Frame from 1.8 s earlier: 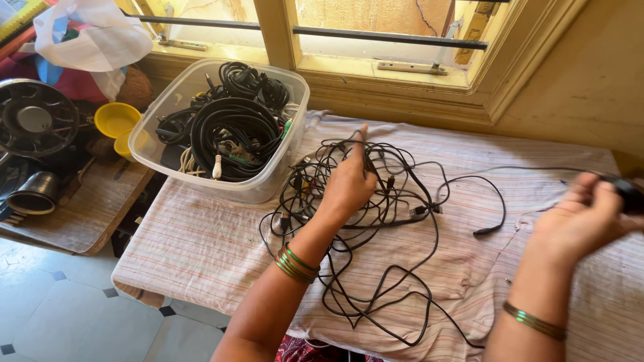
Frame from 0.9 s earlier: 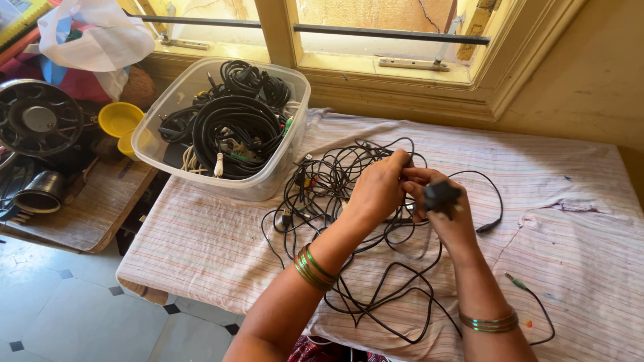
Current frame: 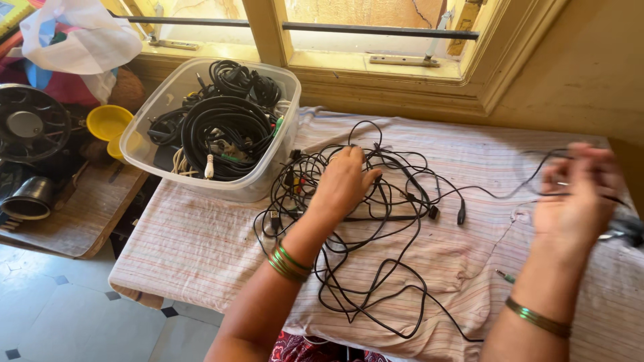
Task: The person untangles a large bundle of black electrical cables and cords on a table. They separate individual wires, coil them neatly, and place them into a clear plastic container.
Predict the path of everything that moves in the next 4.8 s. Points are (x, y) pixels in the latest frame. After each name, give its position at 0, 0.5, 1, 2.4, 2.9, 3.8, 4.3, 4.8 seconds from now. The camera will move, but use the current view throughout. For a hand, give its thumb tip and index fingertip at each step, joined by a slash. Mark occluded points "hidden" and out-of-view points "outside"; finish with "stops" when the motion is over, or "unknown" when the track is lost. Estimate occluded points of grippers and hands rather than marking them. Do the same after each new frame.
black power adapter with cord: (626, 230) (540, 220) (460, 211) (421, 128) (377, 125) (501, 128) (402, 148) (393, 164)
tangled bundle of black cables: (344, 199) (329, 187) stops
left hand: (378, 170)/(362, 161) (434, 189)/(444, 181) (478, 162)/(476, 164) (392, 166)/(410, 146) (384, 161)/(380, 152) (352, 178)/(370, 150) (386, 159)/(386, 139) (389, 178)/(392, 148)
right hand: (587, 160)/(595, 160) (642, 177)/(643, 178) (485, 169)/(490, 147) (389, 248)/(383, 251) (439, 180)/(425, 160) (489, 148)/(508, 127) (406, 177)/(405, 155) (425, 188)/(425, 190)

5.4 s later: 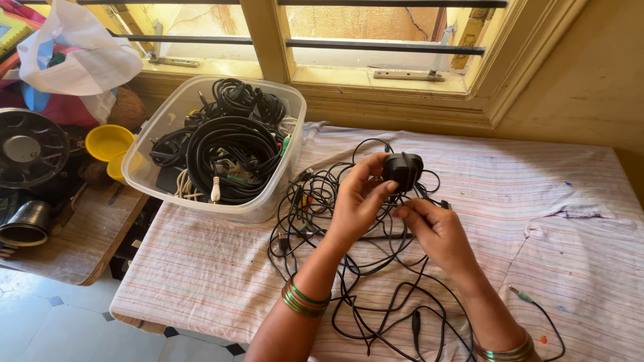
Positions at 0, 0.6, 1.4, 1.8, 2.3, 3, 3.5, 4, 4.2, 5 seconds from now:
black power adapter with cord: (402, 171) (445, 234) (427, 217) (428, 205) (389, 165) (397, 167) (431, 213) (413, 207) (393, 200) (377, 198)
left hand: (393, 185)/(389, 155) (422, 232)/(437, 202) (417, 228)/(429, 199) (404, 213)/(419, 186) (384, 178)/(378, 150) (390, 185)/(387, 155) (413, 215)/(425, 188) (410, 195)/(417, 181) (394, 186)/(399, 179) (362, 178)/(371, 175)
right hand: (403, 212)/(395, 217) (474, 192)/(465, 197) (461, 232)/(455, 237) (448, 208)/(438, 211) (400, 222)/(386, 226) (411, 210)/(396, 215) (456, 192)/(449, 192) (421, 192)/(420, 188) (425, 195)/(416, 189) (401, 210)/(393, 199)

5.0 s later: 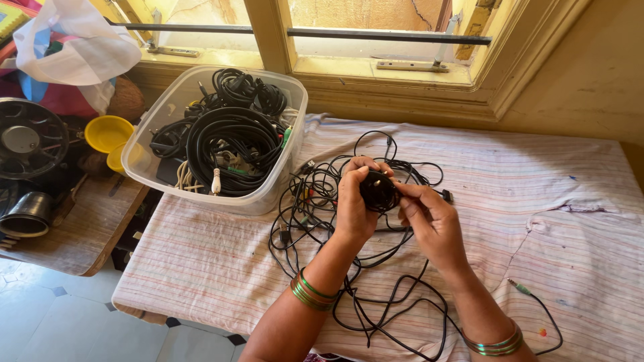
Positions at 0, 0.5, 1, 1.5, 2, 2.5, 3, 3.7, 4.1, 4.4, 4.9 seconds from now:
black power adapter with cord: (379, 191) (393, 193) (389, 191) (393, 193) (386, 192) (381, 188) (383, 192) (382, 190) (360, 186) (353, 183) (366, 184)
left hand: (364, 171)/(373, 168) (377, 173)/(385, 170) (371, 168)/(378, 169) (371, 165)/(385, 172) (367, 166)/(377, 170) (361, 164)/(371, 166) (364, 158)/(386, 163) (365, 156)/(383, 168) (335, 151)/(352, 161) (323, 153)/(344, 159) (331, 154)/(358, 153)
right hand: (403, 203)/(395, 192) (418, 187)/(417, 183) (403, 198)/(404, 192) (413, 195)/(417, 182) (406, 202)/(400, 190) (403, 205)/(396, 193) (408, 202)/(408, 193) (392, 210)/(394, 199) (377, 219)/(367, 213) (371, 225)/(361, 216) (400, 202)/(393, 173)

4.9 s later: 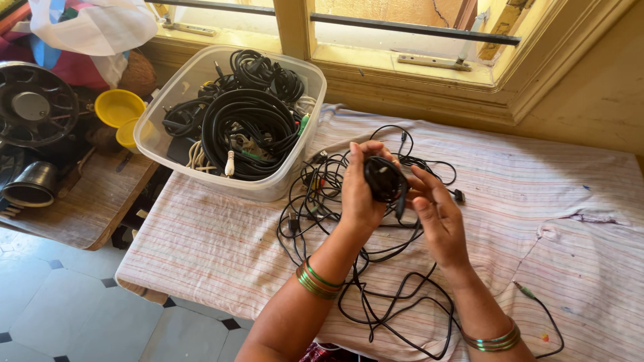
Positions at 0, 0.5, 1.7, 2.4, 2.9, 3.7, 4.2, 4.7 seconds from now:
black power adapter with cord: (383, 179) (414, 178) (439, 169) (429, 178) (422, 179) (407, 169) (415, 180) (412, 176)
left hand: (350, 146)/(378, 147) (388, 154)/(410, 151) (423, 189)/(426, 148) (434, 200)/(427, 148) (432, 198)/(422, 162) (408, 174)/(404, 151) (416, 178)/(420, 163) (412, 172)/(414, 158)
right hand: (418, 200)/(412, 170) (431, 189)/(432, 170) (435, 190)/(475, 150) (429, 193)/(453, 166) (444, 188)/(446, 171) (465, 182)/(458, 175) (429, 199)/(427, 187) (433, 196)/(440, 167)

